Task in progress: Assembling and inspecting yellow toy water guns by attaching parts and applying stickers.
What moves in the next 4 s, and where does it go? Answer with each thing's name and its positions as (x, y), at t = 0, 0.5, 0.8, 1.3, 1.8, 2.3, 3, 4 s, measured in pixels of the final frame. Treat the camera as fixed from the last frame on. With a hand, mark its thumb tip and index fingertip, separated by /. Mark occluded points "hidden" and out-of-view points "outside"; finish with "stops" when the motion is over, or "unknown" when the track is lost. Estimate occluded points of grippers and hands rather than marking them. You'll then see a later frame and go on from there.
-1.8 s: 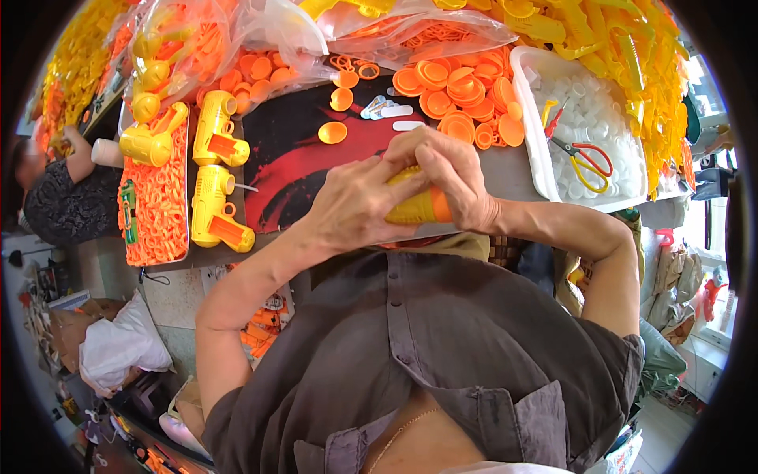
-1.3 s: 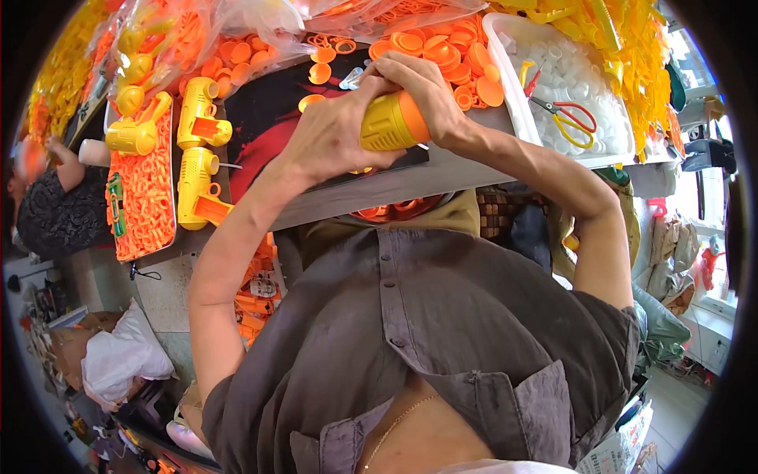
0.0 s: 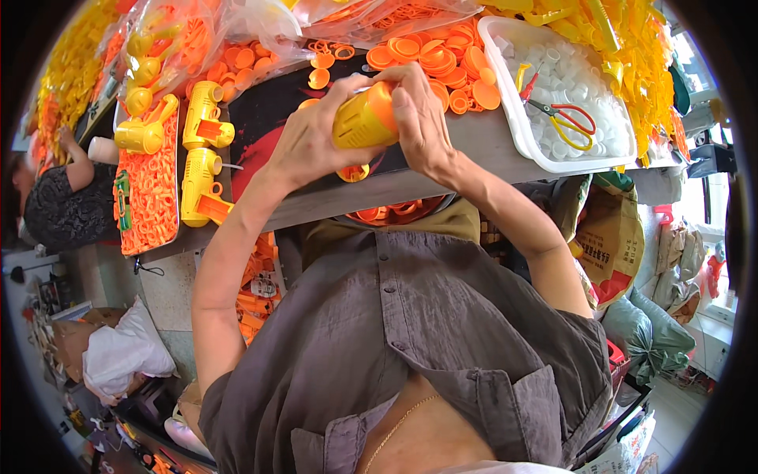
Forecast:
yellow toy water gun: (353, 126) (374, 163) (332, 129) (288, 197) (296, 205) (305, 205) (292, 201) (279, 114)
orange nozzle collar: (383, 110) (403, 161) (348, 107) (256, 152) (271, 160) (278, 160) (262, 161) (240, 98)
left hand: (381, 151)/(371, 87) (382, 190)/(403, 128) (356, 158)/(329, 85) (256, 185)/(293, 158) (259, 188)/(301, 165) (258, 188)/(305, 160) (242, 188)/(292, 154) (270, 112)/(250, 100)
right hand: (401, 89)/(384, 78) (386, 108)/(363, 121) (367, 44)/(367, 55) (429, 21)/(419, 9) (432, 19)/(433, 19) (408, 40)/(397, 38) (369, 50)/(371, 46) (315, 123)/(318, 107)

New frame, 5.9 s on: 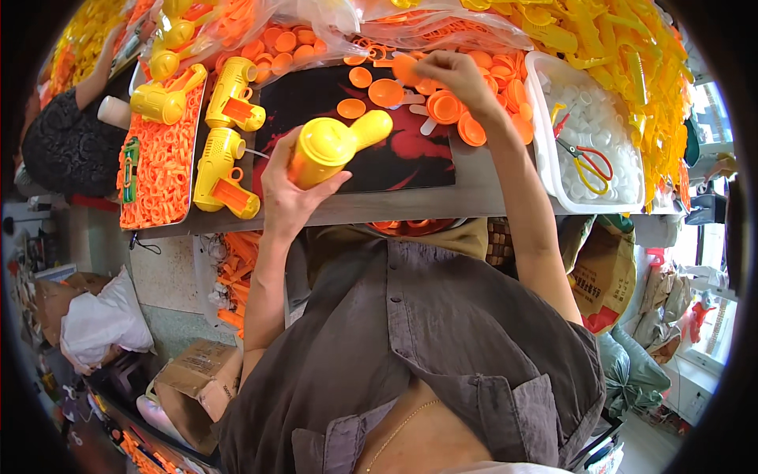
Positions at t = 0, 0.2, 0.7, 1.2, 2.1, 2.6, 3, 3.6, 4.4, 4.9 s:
yellow toy water gun: (324, 152) (370, 147) (386, 150) (412, 176) (298, 165) (338, 169) (391, 187) (301, 189) (328, 158) (344, 154)
orange nozzle collar: hidden hidden hidden hidden hidden (335, 234) (294, 192) (256, 151) (306, 112) (336, 105)
orange dome cap: (407, 69) (398, 96) (402, 136) (360, 137) (285, 144) (329, 140) hidden hidden hidden hidden
small orange ring: hidden hidden hidden hidden hidden hidden hidden hidden (390, 107) (398, 128)
left hand: (346, 175)/(312, 129) (390, 170)/(363, 120) (408, 168)/(386, 107) (422, 197)/(424, 146) (315, 172)/(265, 136) (352, 180)/(316, 123) (397, 220)/(393, 156) (285, 164)/(277, 144) (345, 144)/(296, 98) (363, 143)/(338, 107)
right hand: (412, 74)/(414, 77) (412, 68)/(395, 79) (417, 111)/(408, 110) (401, 136)/(398, 137) (358, 107)/(332, 105) (393, 84)/(354, 107) (419, 118)/(392, 152) (370, 108)/(373, 109) (387, 120)/(400, 89) (401, 131)/(404, 119)

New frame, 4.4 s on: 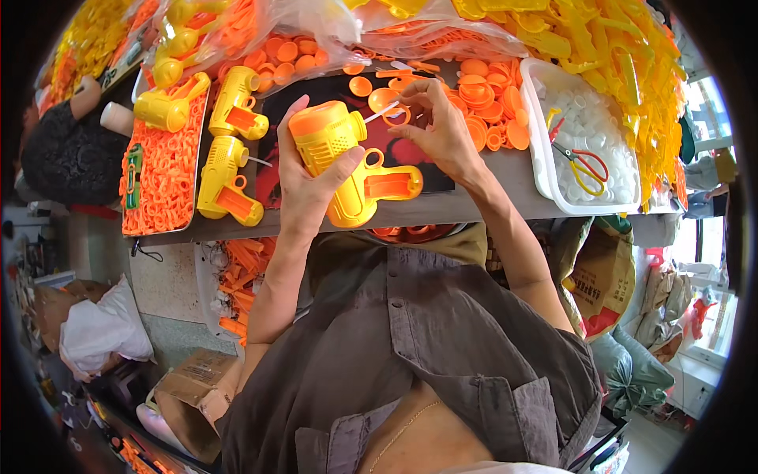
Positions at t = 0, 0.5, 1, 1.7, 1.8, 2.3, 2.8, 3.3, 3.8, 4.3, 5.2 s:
yellow toy water gun: (338, 164) (352, 160) (380, 137) (393, 142) (388, 150) (368, 153) (375, 147) (367, 163) (352, 151) (348, 151) (386, 148)
orange nozzle collar: (316, 117) (345, 111) (366, 107) (403, 111) (403, 116) (403, 136) (417, 132) (403, 130) (390, 129) (385, 128) (432, 131)
small orange ring: (397, 115) (405, 135) (398, 136) hidden hidden hidden hidden hidden hidden hidden hidden
orange side trim strip: hidden hidden hidden hidden hidden hidden hidden (364, 148) (337, 146) (335, 149) (376, 143)
blue oblong sticker: hidden hidden hidden hidden hidden (430, 134) (430, 134) (429, 135) (428, 135) (416, 179) (425, 133)
left hand: (354, 150)/(306, 104) (371, 150)/(346, 114) (406, 142)/(352, 89) (418, 144)/(396, 87) (413, 164)/(401, 98) (370, 171)/(357, 129) (373, 164)/(358, 120) (365, 168)/(355, 138) (327, 151)/(326, 136) (320, 150)/(318, 135) (369, 145)/(363, 126)
right hand: (393, 128)/(406, 97) (408, 138)/(411, 126) (400, 136)/(403, 127) (423, 122)/(396, 115) (412, 126)/(396, 119) (444, 48)/(441, 41) (413, 79)/(412, 71) (362, 148)/(365, 144) (428, 145)/(428, 137) (423, 223)/(422, 193) (447, 139)/(442, 147)

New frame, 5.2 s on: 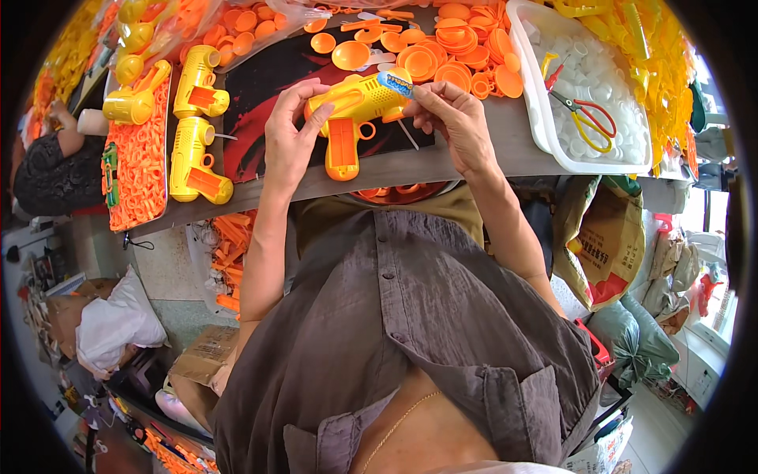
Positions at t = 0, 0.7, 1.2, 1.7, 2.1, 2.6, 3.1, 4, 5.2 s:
yellow toy water gun: (353, 104) (352, 104) (358, 105) (351, 107) (345, 112) (347, 110) (356, 106) (312, 109) (341, 117)
blue oblong sticker: (396, 84) (389, 88) (384, 90) (354, 99) (348, 103) (349, 102) (348, 107) hidden hidden
left hand: (332, 103)/(326, 85) (364, 127)/(355, 116) (339, 114)/(333, 96) (336, 114)/(334, 97) (340, 116)/(338, 96) (339, 120)/(342, 101) (335, 126)/(346, 106) (325, 135)/(300, 90) (316, 98)/(320, 79)
right hand: (420, 88)/(416, 97) (375, 117)/(381, 102) (400, 86)/(412, 83) (371, 96)/(381, 81) (378, 115)/(347, 105) (387, 103)/(368, 88) (357, 89)/(357, 72) (355, 57)/(348, 44) (347, 97)/(353, 85)

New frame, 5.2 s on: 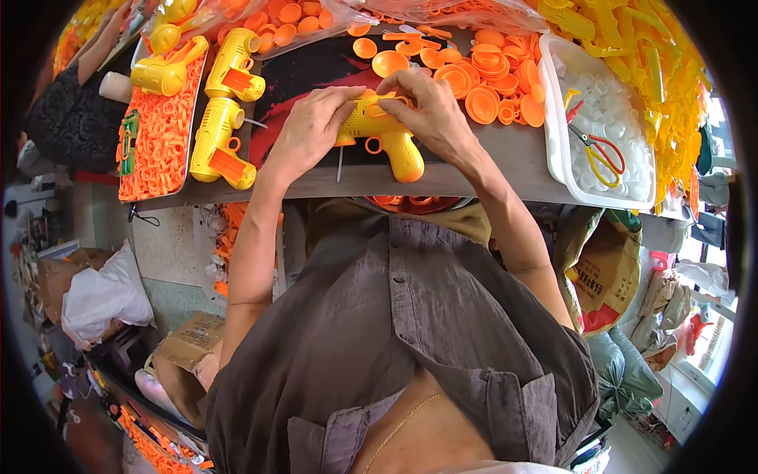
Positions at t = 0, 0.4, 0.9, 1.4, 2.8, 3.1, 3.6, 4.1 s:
blue oblong sticker: hidden hidden (418, 73) (410, 75) (376, 115) (374, 116) (373, 117) (378, 123)
left hand: (352, 101)/(357, 83) (370, 116)/(359, 91) (355, 123)/(342, 100) (367, 91)/(357, 70) (359, 127)/(355, 111) (359, 129)/(357, 113) stops
right hand: (382, 104)/(388, 94) (378, 110)/(383, 104) (422, 74)/(425, 65) (423, 88)/(420, 81) (394, 109)/(405, 108) (400, 124)/(396, 107) (390, 107)/(387, 93) (386, 142)/(389, 102)

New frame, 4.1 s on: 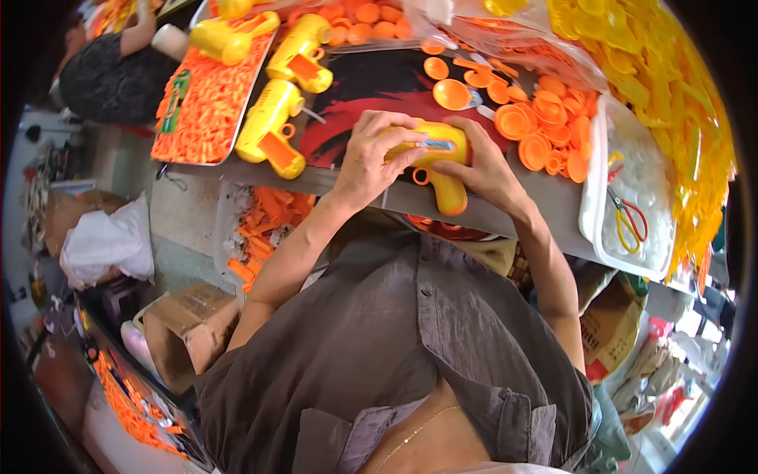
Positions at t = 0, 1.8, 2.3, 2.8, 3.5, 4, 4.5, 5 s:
yellow toy water gun: (268, 123) (353, 129) (330, 114) (343, 111) (463, 126) (458, 118) (457, 115) (470, 182)
orange nozzle collar: hidden hidden hidden hidden (502, 111) (498, 108) (495, 109) (513, 194)
left hand: (415, 148)/(420, 134) (366, 148)/(349, 83) (356, 136)/(319, 83) (368, 138)/(332, 93) (475, 162)/(479, 97) (469, 149)/(473, 89) (471, 147)/(477, 85) (460, 204)/(517, 168)
right hand: (438, 164)/(447, 125) (551, 136)/(566, 119) (491, 231)/(488, 221) (433, 213)/(426, 205) (515, 100)/(502, 84) (503, 107)/(487, 81) (502, 117)/(492, 79) (514, 138)/(478, 139)

